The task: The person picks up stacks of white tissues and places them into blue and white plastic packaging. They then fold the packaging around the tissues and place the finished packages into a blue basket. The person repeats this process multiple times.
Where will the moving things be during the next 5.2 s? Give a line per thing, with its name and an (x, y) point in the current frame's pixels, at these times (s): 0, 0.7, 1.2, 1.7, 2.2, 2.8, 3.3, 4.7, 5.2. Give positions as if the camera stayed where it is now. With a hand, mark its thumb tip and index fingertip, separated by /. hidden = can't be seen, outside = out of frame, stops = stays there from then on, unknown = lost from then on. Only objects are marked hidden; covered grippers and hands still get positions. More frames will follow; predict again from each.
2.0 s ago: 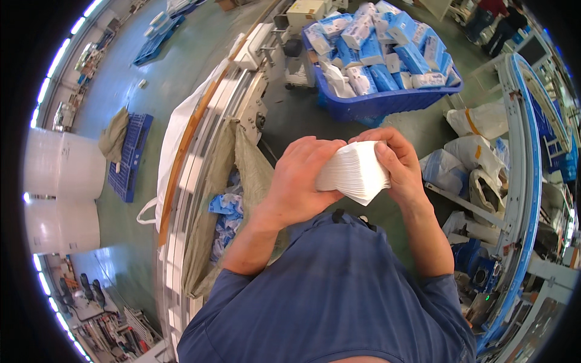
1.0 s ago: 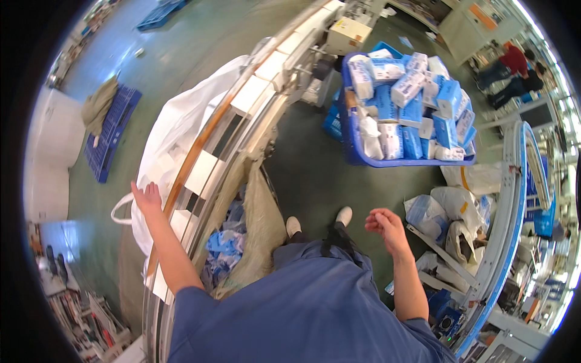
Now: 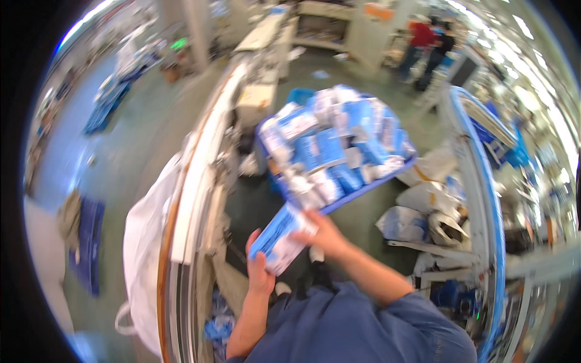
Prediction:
blue and white plastic tissue wrapper: (282, 239) (309, 275) (405, 304) (417, 330) (430, 350) outside (390, 340) (289, 329) (222, 319)
stack of white tissues: hidden hidden hidden hidden (429, 346) (400, 358) (372, 335) (315, 288) (261, 296)
left hand: (260, 255)/(258, 232) (275, 259)/(289, 258) (385, 291)/(384, 282) (405, 343)/(415, 325) (420, 351)/(429, 335) (394, 362)/(399, 343) (367, 345)/(370, 327) (280, 317)/(278, 313) (230, 321)/(217, 320)
right hand: (292, 237)/(297, 217) (452, 280)/(465, 247) (408, 306)/(417, 281) (399, 330)/(409, 319) (425, 356)/(424, 351) (412, 358)/(415, 355) (400, 324)/(398, 321) (328, 287)/(320, 261) (270, 296)/(267, 274)

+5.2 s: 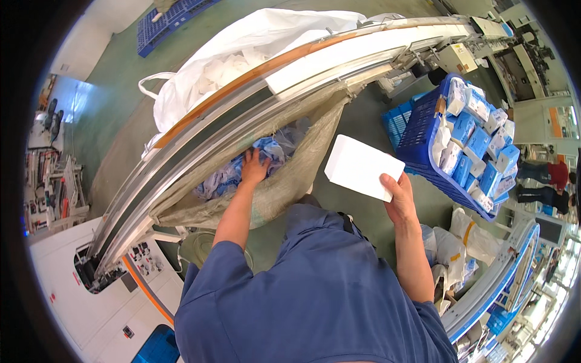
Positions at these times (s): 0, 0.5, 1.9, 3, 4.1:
stack of white tissues: (364, 168) (362, 166) (435, 204) (405, 238) (428, 234)
left hand: (267, 160)/(255, 148) (284, 187)/(282, 180) (364, 175)/(371, 157) (409, 245)/(414, 220) (413, 169)/(431, 168)
right hand: (385, 175)/(382, 159) (388, 177)/(382, 160) (444, 220)/(456, 198) (430, 243)/(431, 202) (432, 262)/(461, 228)

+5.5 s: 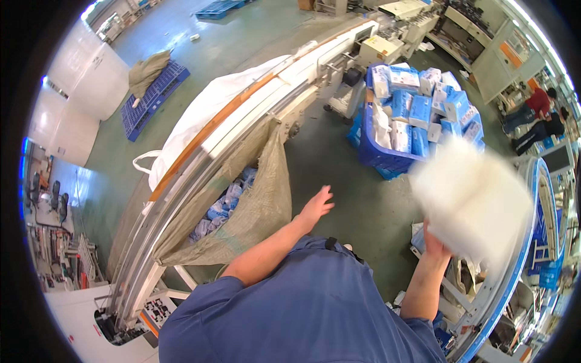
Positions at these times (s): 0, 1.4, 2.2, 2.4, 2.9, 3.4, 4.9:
stack of white tissues: (470, 200) (310, 229) (298, 188) (290, 190) (304, 206) (285, 226) (223, 216)
blue and white plastic tissue wrapper: (420, 111) (420, 111) (420, 111) (420, 111) (420, 111) (426, 116) (338, 157)
left hand: (327, 190)/(335, 187) (289, 147)/(326, 145) (280, 186)/(287, 180) (272, 188)/(281, 185) (287, 208)/(288, 202) (272, 232)/(267, 229) (209, 222)/(211, 214)
right hand: (450, 206)/(441, 186) (345, 246)/(343, 223) (310, 194)/(321, 165) (306, 198)/(317, 165) (358, 182)/(358, 170) (426, 119)/(426, 128) (365, 151)/(356, 151)

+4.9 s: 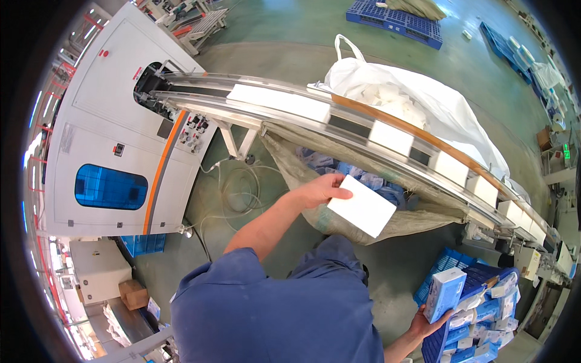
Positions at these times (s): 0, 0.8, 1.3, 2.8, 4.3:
stack of white tissues: (361, 206) (348, 117) (425, 155) hidden hidden
blue and white plastic tissue wrapper: (445, 294) (434, 303) (458, 278) (420, 347) (414, 352)
left hand: (350, 195)/(355, 186) (341, 103)/(342, 108) (402, 170)/(399, 185) (420, 327)/(429, 318) (426, 322)/(424, 325)
right hand: (452, 313)/(449, 300) (439, 323)/(434, 315) (436, 302)/(454, 291) (416, 348)/(433, 338) (428, 355)/(425, 351)

